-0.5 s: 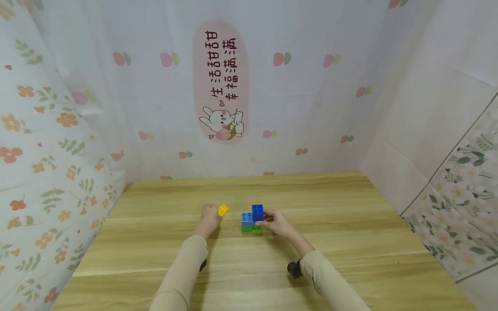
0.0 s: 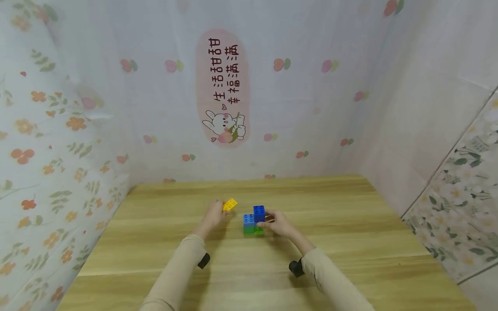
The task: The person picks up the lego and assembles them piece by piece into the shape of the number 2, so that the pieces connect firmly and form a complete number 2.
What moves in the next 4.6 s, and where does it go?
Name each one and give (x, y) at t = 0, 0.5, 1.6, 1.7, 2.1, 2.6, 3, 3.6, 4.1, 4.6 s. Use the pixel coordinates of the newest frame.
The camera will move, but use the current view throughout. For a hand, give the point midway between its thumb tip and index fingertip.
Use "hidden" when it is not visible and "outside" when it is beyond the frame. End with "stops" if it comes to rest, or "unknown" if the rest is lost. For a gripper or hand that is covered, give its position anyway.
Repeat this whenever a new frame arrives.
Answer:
yellow lego brick: (230, 205) (239, 196) (253, 202) (253, 202) (256, 204) (257, 205) stops
left hand: (230, 209) (238, 199) (255, 204) (255, 204) (257, 206) stops

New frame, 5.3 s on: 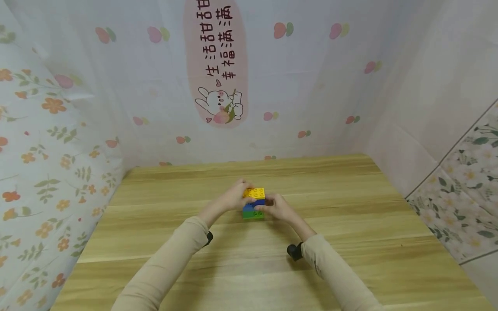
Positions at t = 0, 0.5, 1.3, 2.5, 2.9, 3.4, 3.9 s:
left hand: (258, 195) (257, 195) (253, 199) (250, 208) (251, 211) (251, 213) (248, 208)

